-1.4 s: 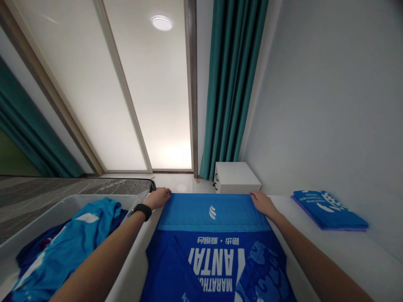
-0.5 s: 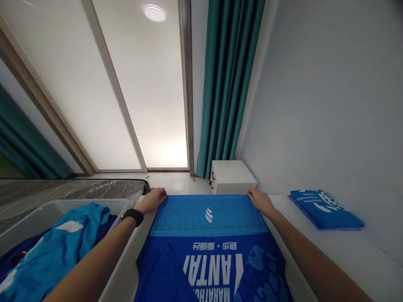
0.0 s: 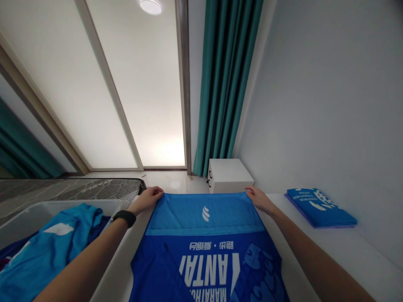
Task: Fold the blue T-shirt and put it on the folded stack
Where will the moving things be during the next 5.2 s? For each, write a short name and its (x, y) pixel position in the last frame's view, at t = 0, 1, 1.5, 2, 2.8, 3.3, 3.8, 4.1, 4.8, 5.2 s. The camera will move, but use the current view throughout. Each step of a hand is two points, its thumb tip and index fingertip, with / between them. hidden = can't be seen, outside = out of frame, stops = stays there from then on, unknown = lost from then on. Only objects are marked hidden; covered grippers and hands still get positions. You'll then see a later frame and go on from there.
royal blue marathon T-shirt: (207, 258) (206, 262) (208, 278) outside outside outside outside stops
left hand: (164, 193)/(163, 195) (157, 191)/(155, 195) (150, 195)/(150, 196) (131, 236)/(132, 232) outside outside outside stops
right hand: (247, 192)/(243, 191) (255, 191)/(253, 193) (266, 195)/(263, 196) (288, 226)/(285, 226) (302, 299)/(300, 301) (299, 299)/(287, 283) (304, 295)/(292, 286) outside/(279, 287) outside/(249, 294) outside/(242, 295)

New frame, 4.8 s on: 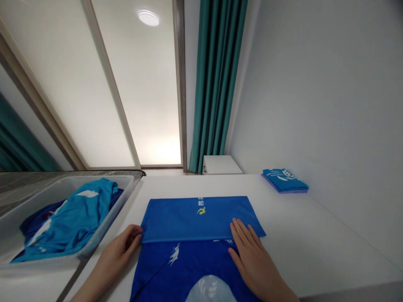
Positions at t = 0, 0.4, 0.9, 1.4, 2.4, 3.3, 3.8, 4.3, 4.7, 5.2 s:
left hand: (143, 235)/(143, 234) (142, 235)/(143, 234) (137, 232)/(139, 234) (133, 234)/(136, 231) (135, 237)/(144, 233) (139, 215)/(145, 212) (144, 218)/(149, 217) (142, 216)/(146, 216) stops
right hand: (229, 249)/(228, 225) (224, 250)/(223, 226) (221, 249)/(217, 228) (147, 243)/(148, 237) (154, 216)/(155, 220) (155, 216)/(156, 221) (156, 219)/(156, 224) (149, 237)/(147, 237) (146, 244)/(146, 242) (144, 236)/(143, 238)

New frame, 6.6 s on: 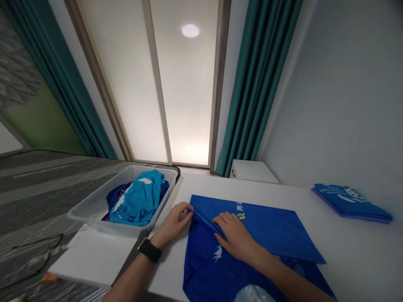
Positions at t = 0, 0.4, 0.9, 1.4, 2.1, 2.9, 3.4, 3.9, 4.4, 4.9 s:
royal blue marathon T-shirt: (244, 249) (248, 250) (245, 248) (246, 249) (246, 247) (241, 233) stops
left hand: (193, 212)/(195, 213) (194, 214)/(194, 216) (192, 227)/(192, 227) (190, 231)/(191, 232) (220, 226)/(218, 207) (219, 208)/(217, 194) (207, 203)/(205, 192) (201, 198)/(199, 189) (214, 206)/(212, 194) (222, 205)/(221, 193)
right hand: (218, 233)/(213, 226) (274, 252)/(264, 244) (316, 246)/(311, 241) (319, 246)/(310, 235) (266, 229)/(262, 213) (257, 209)/(256, 197) (272, 209)/(273, 198) (270, 209)/(271, 199) (257, 205)/(256, 196) (258, 204)/(258, 195)

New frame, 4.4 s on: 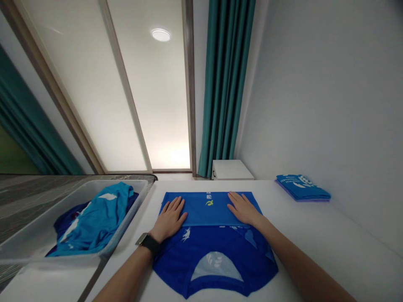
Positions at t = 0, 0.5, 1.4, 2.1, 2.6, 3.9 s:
left hand: (186, 213)/(185, 201) (194, 211)/(194, 198) (190, 201)/(190, 192) (179, 200)/(177, 192) (177, 199)/(176, 192) (169, 196)/(166, 198)
right hand: (228, 205)/(228, 195) (229, 203)/(230, 194) (229, 204)/(230, 195) (233, 203)/(233, 194) (244, 200)/(246, 192) (248, 195)/(248, 197)

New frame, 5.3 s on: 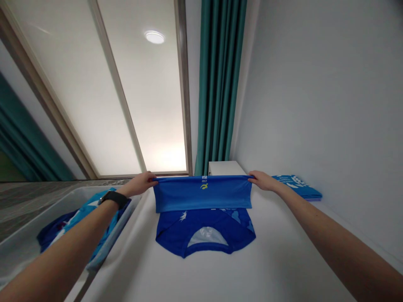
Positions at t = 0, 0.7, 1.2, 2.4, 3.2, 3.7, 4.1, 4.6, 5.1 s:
royal blue marathon T-shirt: (205, 211) (206, 237) (207, 239) (204, 218) stops
left hand: (158, 182)/(156, 184) (137, 260)/(142, 257) (139, 266)/(143, 263) (166, 183)/(165, 186) (166, 185)/(164, 184) (203, 200)/(204, 190) (202, 200)/(201, 190) (176, 194)/(175, 187) (171, 186)/(173, 185)
right hand: (248, 179)/(248, 182) (276, 246)/(270, 246) (277, 252)/(270, 248) (239, 182)/(236, 183) (238, 183)/(240, 183) (205, 195)/(206, 188) (206, 196)/(206, 188) (230, 191)/(231, 184) (234, 184)/(232, 183)

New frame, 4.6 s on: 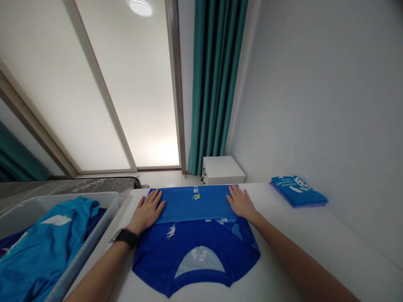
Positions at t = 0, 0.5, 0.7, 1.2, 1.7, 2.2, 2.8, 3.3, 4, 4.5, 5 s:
royal blue marathon T-shirt: (197, 232) (198, 232) (199, 231) (198, 231) (197, 227) (200, 259) (201, 259) (202, 260) (201, 268) (196, 271) (196, 273)
left hand: (164, 203)/(163, 193) (158, 192)/(161, 190) (155, 193)/(156, 193) (151, 194)/(149, 194) (140, 188)/(139, 190) (113, 273)/(121, 265) (110, 295)/(121, 281) (112, 299)/(120, 283) outside/(116, 295) outside (107, 301)/(116, 298)
right hand: (227, 197)/(228, 188) (232, 188)/(229, 185) (233, 188)/(231, 187) (236, 187)/(235, 188) (245, 182)/(246, 184) (278, 258)/(271, 253) (283, 275)/(275, 272) (289, 281)/(275, 271) (169, 257)/(158, 244) (146, 225)/(147, 227) (147, 228)/(146, 228)

